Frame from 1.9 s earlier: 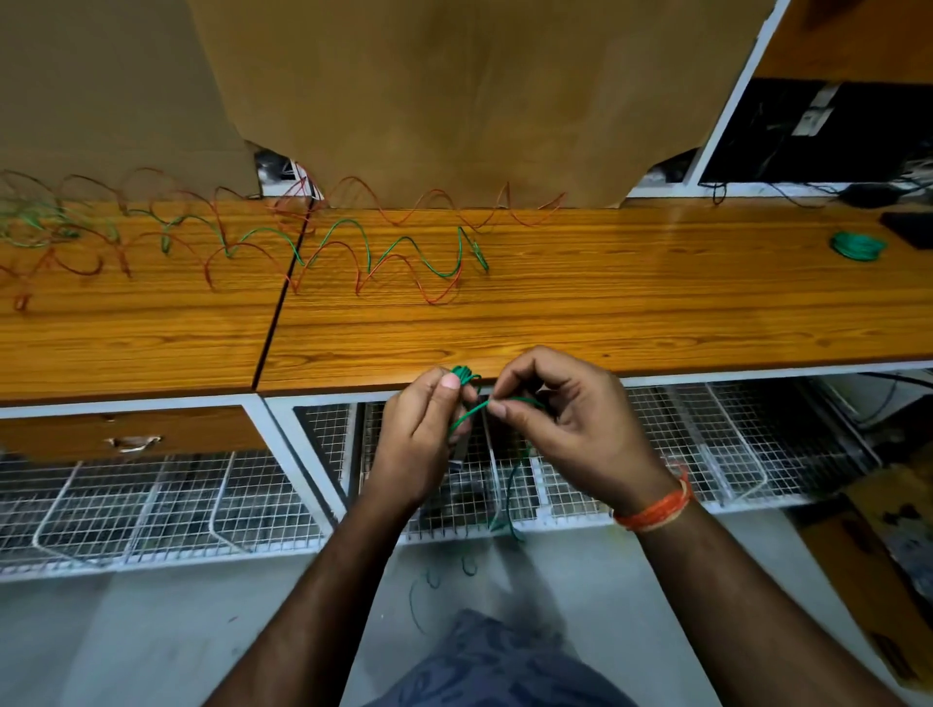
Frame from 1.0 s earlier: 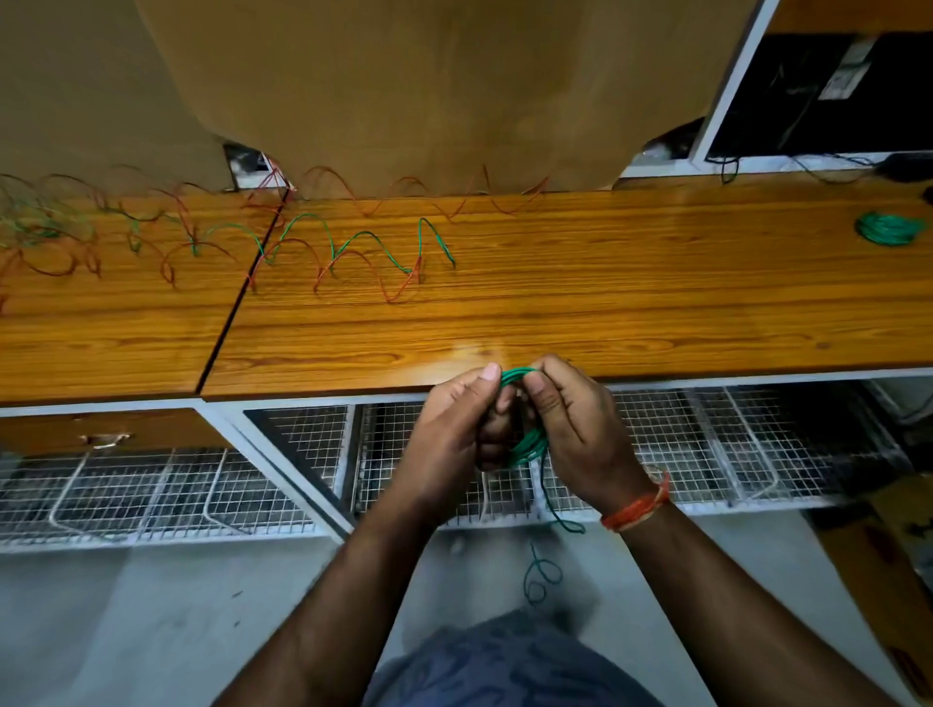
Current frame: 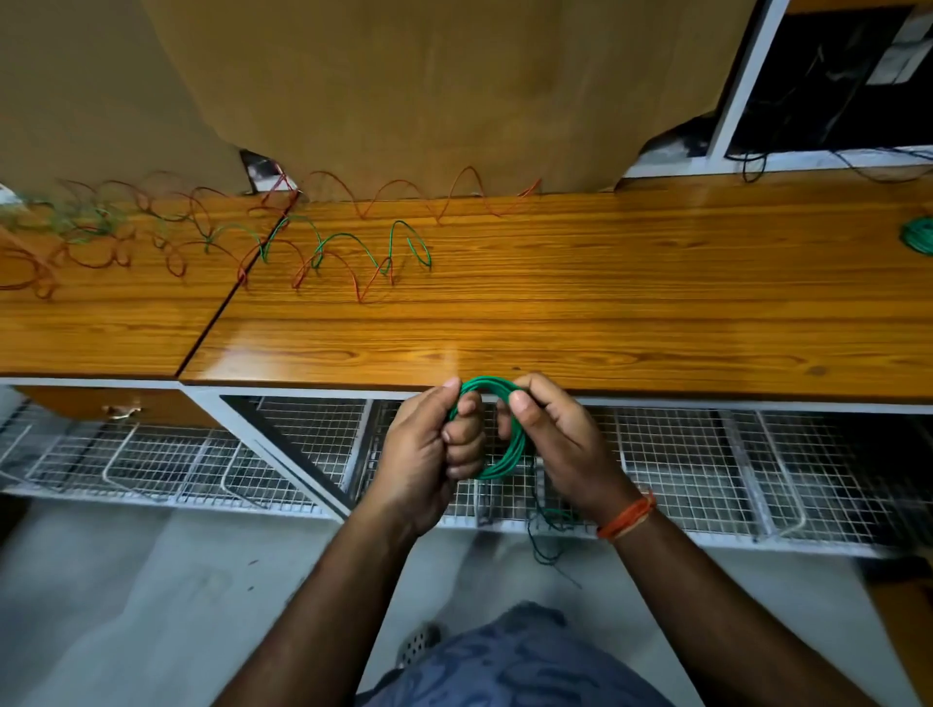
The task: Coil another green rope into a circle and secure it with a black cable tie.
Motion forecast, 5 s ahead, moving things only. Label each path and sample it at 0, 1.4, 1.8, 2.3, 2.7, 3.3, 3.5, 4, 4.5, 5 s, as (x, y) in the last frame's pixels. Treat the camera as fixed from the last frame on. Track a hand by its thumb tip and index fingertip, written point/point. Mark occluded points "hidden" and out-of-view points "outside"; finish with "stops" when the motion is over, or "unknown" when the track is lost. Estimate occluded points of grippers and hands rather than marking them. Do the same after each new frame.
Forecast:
green rope: (488, 427) (377, 410) (391, 435) (413, 427) (431, 434) (429, 430) (424, 444) (419, 449) (426, 436) (443, 428)
left hand: (452, 376)/(461, 407) (365, 380)/(381, 419) (378, 398)/(372, 436) (391, 392)/(381, 431) (406, 399)/(402, 438) (399, 391)/(389, 433) (404, 403)/(397, 443) (400, 400)/(397, 442) (399, 393)/(421, 425) (425, 395)/(446, 418)
right hand: (510, 396)/(500, 413) (395, 415)/(395, 410) (434, 399)/(436, 394) (486, 423)/(490, 436) (503, 449)/(510, 467) (474, 464)/(463, 470) (486, 508)/(491, 526) (440, 437)/(436, 406) (449, 387)/(431, 398) (470, 338)/(466, 366)

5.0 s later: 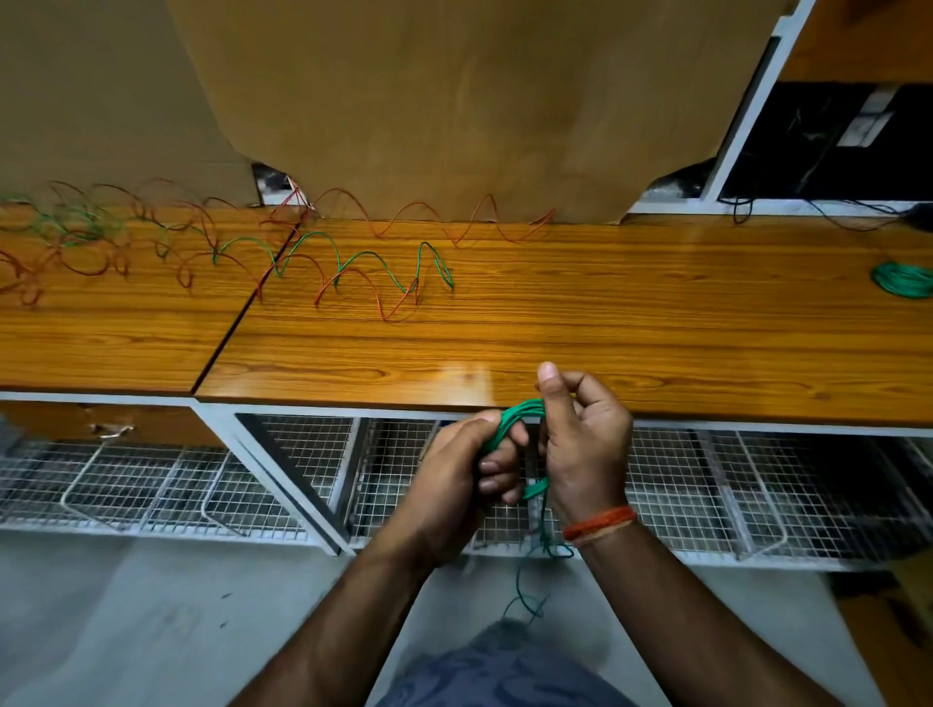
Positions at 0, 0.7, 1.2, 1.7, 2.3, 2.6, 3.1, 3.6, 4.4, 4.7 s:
green rope: (522, 448) (511, 447) (391, 408) (407, 422) (427, 426) (406, 421) (337, 388) (370, 413) (516, 429) (632, 443)
left hand: (506, 415)/(528, 438) (486, 397)/(484, 437) (343, 380)/(362, 396) (401, 390)/(417, 418) (402, 388)/(414, 423) (374, 371)/(384, 401) (304, 349)/(318, 366) (364, 378)/(374, 422) (496, 380)/(500, 420) (606, 389)/(626, 425)
right hand: (547, 360)/(539, 387) (530, 375)/(540, 387) (525, 463)/(518, 458) (437, 451)/(417, 433) (451, 365)/(448, 358) (436, 382)/(425, 405) (407, 471)/(418, 484) (376, 423)/(378, 436) (526, 402)/(532, 420) (647, 423)/(649, 438)

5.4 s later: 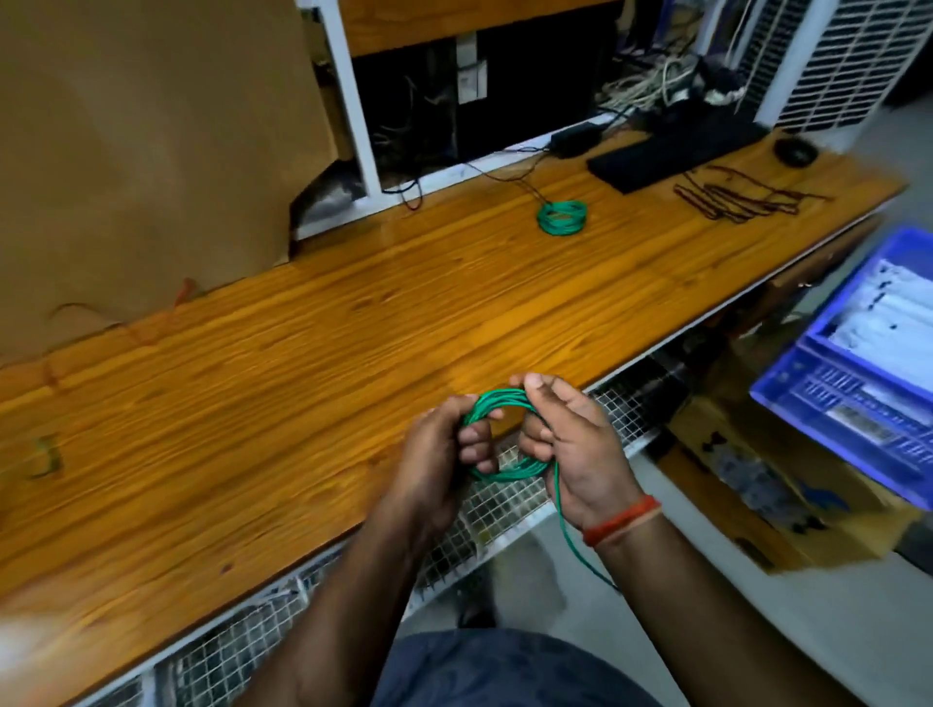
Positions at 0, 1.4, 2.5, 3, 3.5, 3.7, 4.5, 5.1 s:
green rope: (507, 434) (589, 226) (585, 218) (569, 227) (550, 234) (551, 233) (630, 232) (680, 215)
left hand: (480, 396)/(499, 413) (580, 204)/(607, 224) (572, 197)/(576, 227) (556, 200)/(559, 234) (518, 208)/(534, 232) (515, 214)/(535, 235) (596, 207)/(606, 215) (665, 181)/(656, 195)
right hand: (528, 377)/(513, 384) (616, 248)/(611, 249) (581, 182)/(576, 181) (576, 190)/(568, 181) (571, 219)/(550, 213) (577, 210)/(552, 219) (644, 222)/(632, 208) (679, 181)/(686, 215)

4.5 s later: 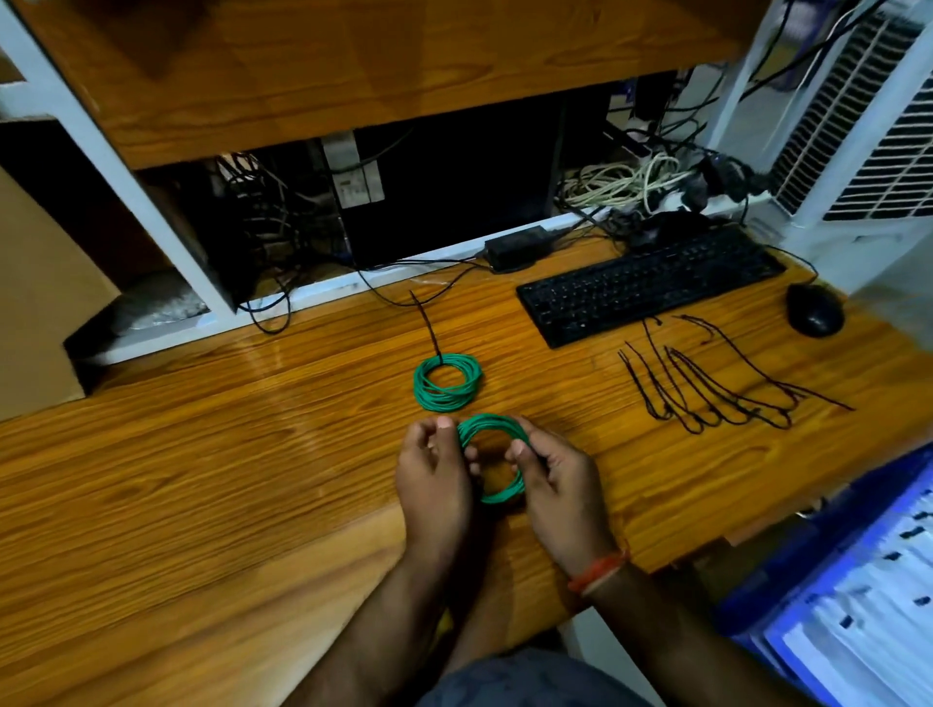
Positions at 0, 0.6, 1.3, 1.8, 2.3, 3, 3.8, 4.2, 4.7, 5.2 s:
green rope: (491, 458) (569, 446) (563, 441) (548, 444) (552, 445) (588, 448) (577, 451) (553, 457) stops
black cable tie: (637, 388) (637, 388) (637, 388) (637, 388) (637, 388) (637, 388) (614, 426) (595, 431) (567, 437) (548, 447)
left hand: (445, 415)/(460, 427) (544, 401)/(540, 407) (529, 397)/(541, 406) (508, 404)/(514, 420) (507, 409)/(522, 434) (551, 402)/(553, 434) (540, 408)/(541, 442) (513, 415)/(519, 445) (510, 412)/(520, 444) (517, 419)/(524, 442)
right hand: (519, 442)/(511, 411) (584, 384)/(587, 439) (581, 410)/(557, 396) (603, 408)/(584, 389) (591, 425)/(571, 407) (667, 417)/(664, 406) (618, 426)/(619, 415) (589, 405)/(573, 401) (577, 451)/(579, 392) (565, 447)/(567, 445)

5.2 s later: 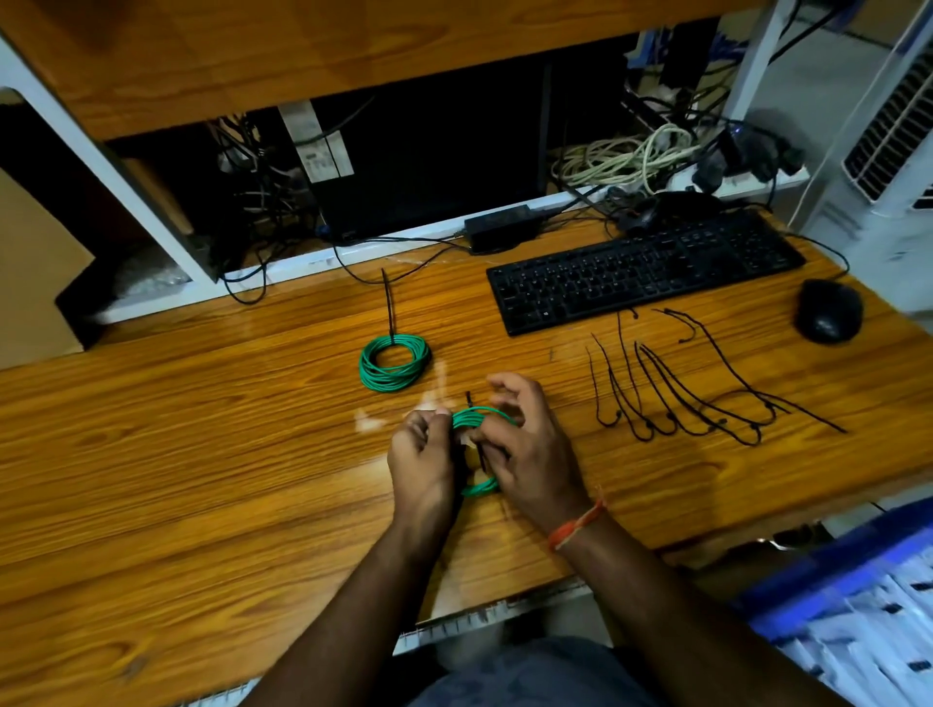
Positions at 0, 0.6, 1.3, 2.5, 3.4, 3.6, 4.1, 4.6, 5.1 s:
green rope: (478, 450) (472, 456) (472, 461) (478, 466) (481, 470) stops
black cable tie: (477, 437) (461, 412) stops
left hand: (443, 406)/(446, 430) (451, 411)/(459, 414) (457, 411)/(463, 409) (468, 408)/(470, 426) (472, 409)/(475, 431) (474, 414)/(476, 433) (471, 412)/(480, 418) (468, 410)/(472, 425) (467, 413)/(470, 432)
right hand: (487, 440)/(485, 438) (483, 428)/(477, 430) (474, 429)/(465, 422) (478, 404)/(478, 402) (478, 407)/(484, 412) (477, 408)/(481, 410) (473, 406)/(476, 407) (488, 408)/(482, 405) (486, 411)/(482, 408)

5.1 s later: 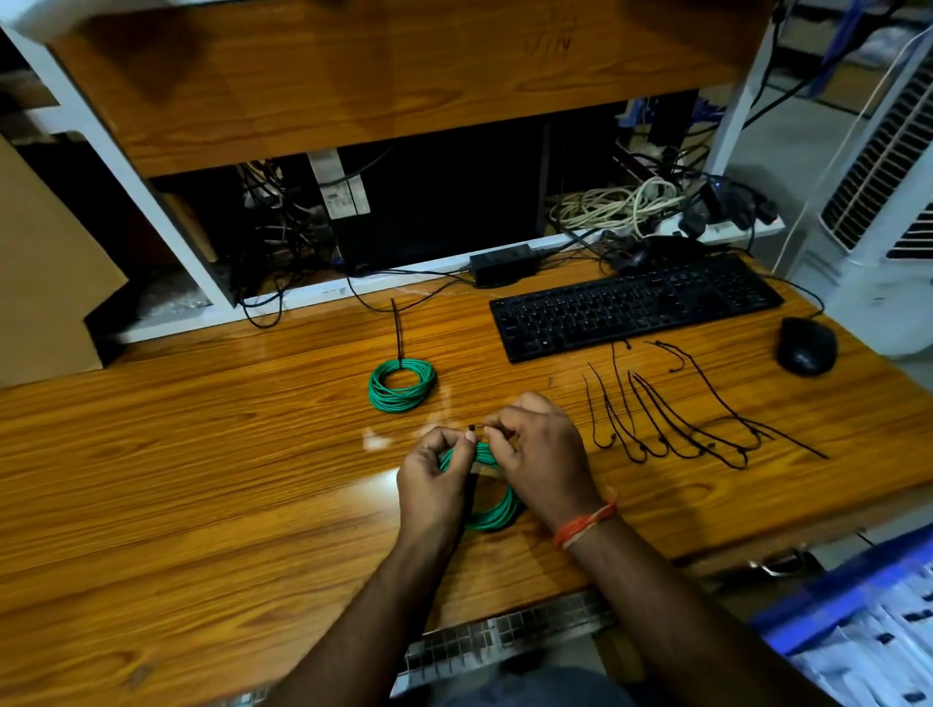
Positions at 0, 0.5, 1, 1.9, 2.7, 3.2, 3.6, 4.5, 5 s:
green rope: (484, 487) (484, 487) (484, 491) (489, 492) (395, 490) (306, 397) (255, 406) (294, 398) (293, 396)
black cable tie: (472, 431) (473, 432) (474, 434) (483, 440) (386, 424) (304, 350) (251, 367) (263, 363) (272, 360)
left hand: (472, 431)/(473, 451) (470, 432)/(472, 456) (474, 434)/(475, 455) (480, 439)/(483, 455) (390, 441)/(411, 450) (309, 362)/(312, 383) (231, 388)/(230, 385) (301, 393)/(275, 370) (313, 412)/(280, 377)
right hand: (490, 430)/(487, 427) (487, 430)/(486, 431) (480, 434)/(482, 436) (478, 417)/(482, 431) (385, 362)/(379, 369) (322, 336)/(321, 344) (247, 378)/(252, 390) (324, 360)/(328, 361) (328, 371)/(329, 384)

